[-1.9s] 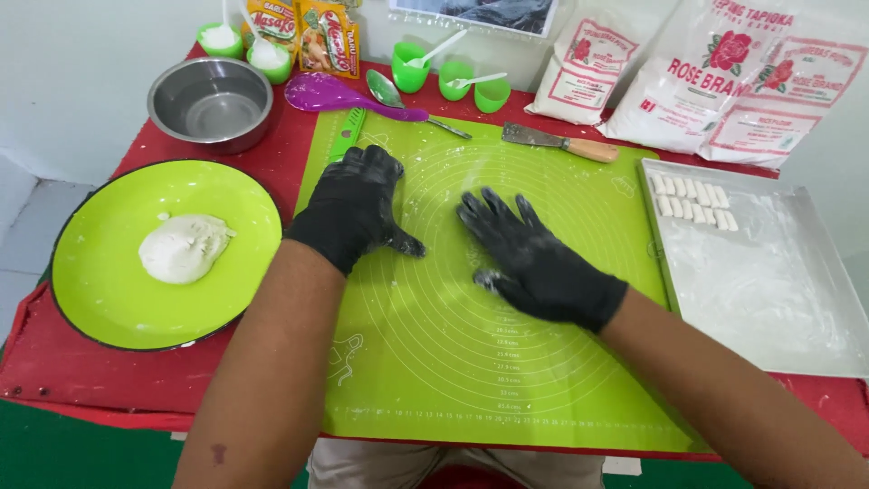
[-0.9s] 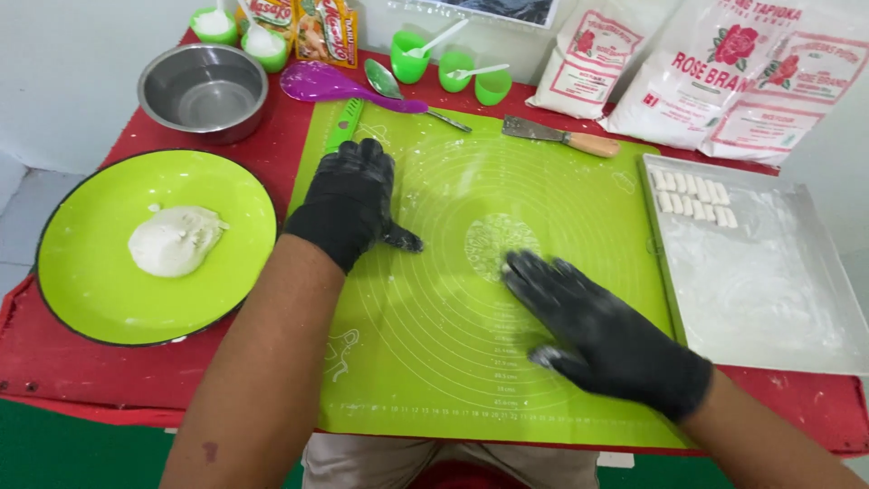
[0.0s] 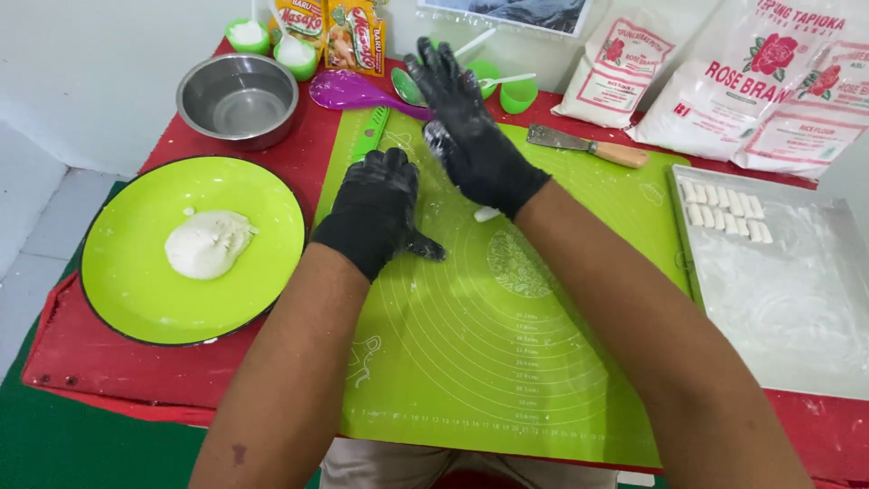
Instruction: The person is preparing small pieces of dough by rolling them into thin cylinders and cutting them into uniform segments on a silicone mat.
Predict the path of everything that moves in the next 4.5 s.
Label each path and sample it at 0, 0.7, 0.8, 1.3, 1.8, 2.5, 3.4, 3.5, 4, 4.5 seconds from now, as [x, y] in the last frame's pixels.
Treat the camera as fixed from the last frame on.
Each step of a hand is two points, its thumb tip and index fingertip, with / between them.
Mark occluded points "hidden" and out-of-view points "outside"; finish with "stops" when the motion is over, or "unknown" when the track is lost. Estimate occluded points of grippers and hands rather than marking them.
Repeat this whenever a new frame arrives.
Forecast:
small white dough roll: [486, 213] [574, 310] [568, 314] [485, 224] hidden hidden [550, 288] stops
left hand: [429, 234]/[413, 171] [444, 262]/[416, 160] [443, 262]/[414, 162] [441, 261]/[415, 178] [442, 255]/[414, 172] [440, 263]/[412, 164] stops
right hand: [425, 133]/[406, 72] [613, 390]/[596, 321] [590, 375]/[578, 305] [415, 159]/[402, 95] [515, 325]/[499, 252] [489, 296]/[475, 222] [567, 394]/[543, 306] [603, 406]/[579, 319] [460, 259]/[448, 192] [455, 111]/[438, 46]

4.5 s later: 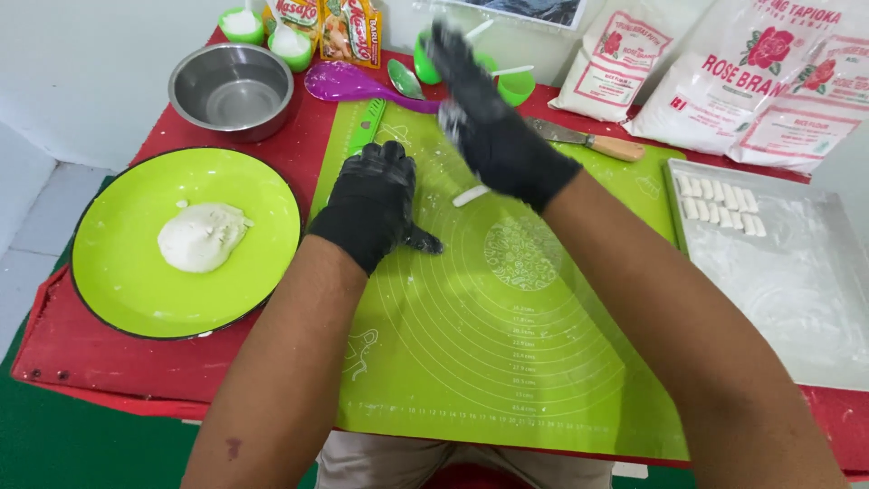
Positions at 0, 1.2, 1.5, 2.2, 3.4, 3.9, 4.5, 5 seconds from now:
small white dough roll: [470, 196] [469, 222] [468, 207] [560, 293] hidden [547, 299] [475, 213] [492, 255]
right hand: [451, 102]/[434, 34] [412, 162]/[399, 100] [433, 125]/[416, 59] [614, 386]/[599, 327] [497, 315]/[477, 242] [568, 361]/[562, 285] [415, 127]/[392, 60] [523, 328]/[499, 257]

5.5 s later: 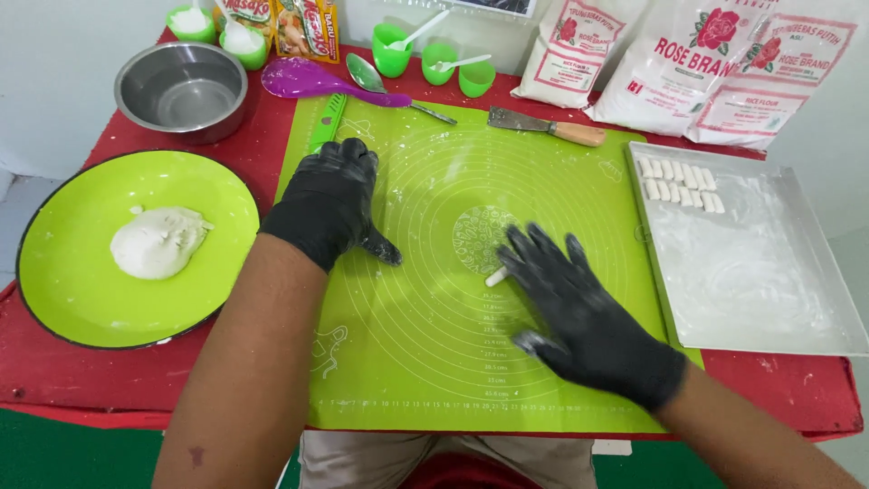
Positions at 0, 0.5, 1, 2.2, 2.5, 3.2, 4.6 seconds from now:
small white dough roll: [497, 276] [437, 210] [440, 231] [444, 206] [457, 222] [496, 269] [504, 273]
right hand: [511, 336]/[503, 255] [361, 141]/[338, 82] [452, 282]/[430, 211] [375, 115]/[338, 53] [415, 205]/[394, 139] [523, 339]/[515, 259] [549, 374]/[516, 313]

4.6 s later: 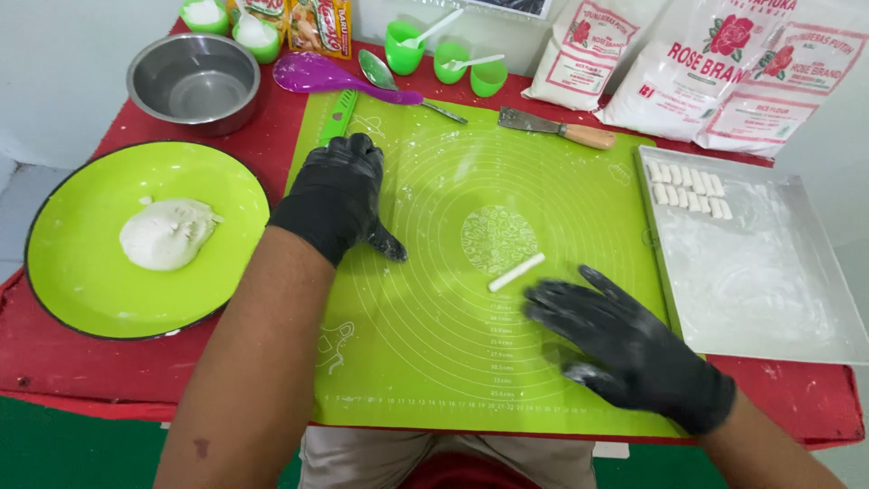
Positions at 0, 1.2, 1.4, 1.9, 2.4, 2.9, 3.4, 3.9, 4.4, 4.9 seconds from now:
small white dough roll: [516, 272] [444, 211] [463, 228] [519, 276] [519, 276] [519, 276] [463, 242] [515, 269] [491, 235] [472, 208]
right hand: [558, 374]/[526, 312] [417, 161]/[400, 92] [455, 290]/[438, 214] [588, 348]/[582, 288] [440, 255]/[429, 180] [441, 81]/[410, 19] [485, 305]/[465, 228] [541, 349]/[535, 267] [423, 216]/[410, 149] [484, 45]/outside

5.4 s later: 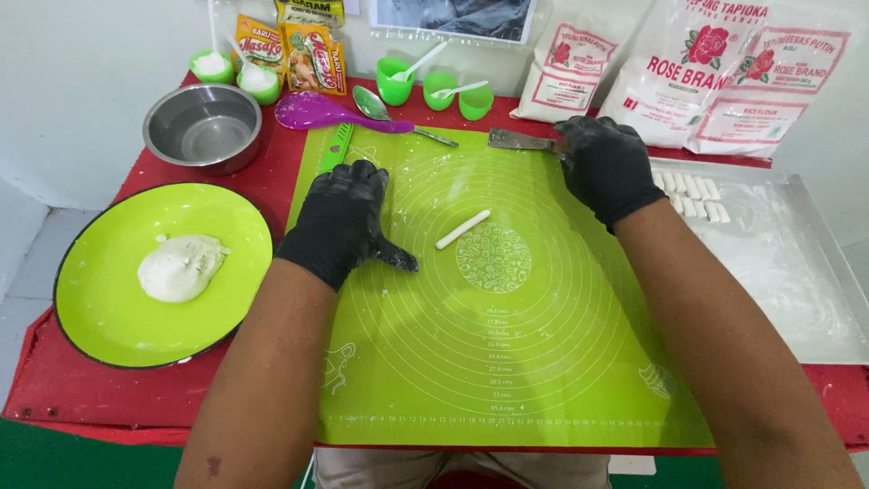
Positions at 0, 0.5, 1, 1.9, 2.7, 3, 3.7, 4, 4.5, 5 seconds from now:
metal scraper with wooden handle: [550, 144] [551, 136] [590, 158] [582, 161] [567, 219] [547, 228] stops
left hand: [412, 267]/[383, 180] [413, 267]/[394, 178] [414, 278]/[399, 181] [414, 268]/[396, 178] [490, 338]/[481, 248] [574, 422]/[574, 335] [631, 432]/[631, 351] [644, 448]/[658, 369] [656, 465]/[673, 383] [516, 279]/[522, 232]
right hand: [557, 155]/[558, 128] [580, 146]/[573, 131] [600, 135]/[608, 125] [572, 176]/[577, 174] [581, 234]/[582, 237] [558, 243]/[571, 251] [709, 401]/[733, 380] [698, 392]/[723, 374] [711, 398]/[721, 388] [634, 291]/[640, 270]

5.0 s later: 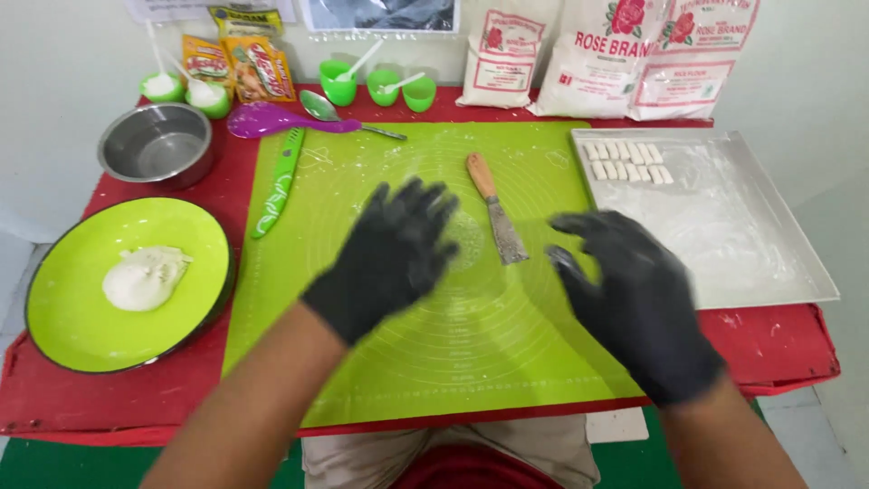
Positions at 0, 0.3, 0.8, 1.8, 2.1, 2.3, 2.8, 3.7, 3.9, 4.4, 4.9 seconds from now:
metal scraper with wooden handle: [494, 206] [490, 202] [507, 197] [500, 143] [472, 151] [466, 153] [463, 155] [460, 155] [460, 155] [456, 158] [463, 153]
left hand: [460, 253]/[462, 208] [436, 204]/[437, 169] [403, 211]/[409, 193] [401, 206]/[401, 174] [392, 208]/[399, 175] stops
right hand: [557, 247]/[558, 227] [469, 190]/[483, 158] [481, 182]/[501, 163] [471, 160]/[475, 158] [456, 160]/[459, 161] [450, 164]/[455, 164] [447, 163]/[453, 167] [444, 165]/[452, 167] [444, 165]/[451, 167] [439, 167]/[448, 170] [448, 166]/[457, 166]

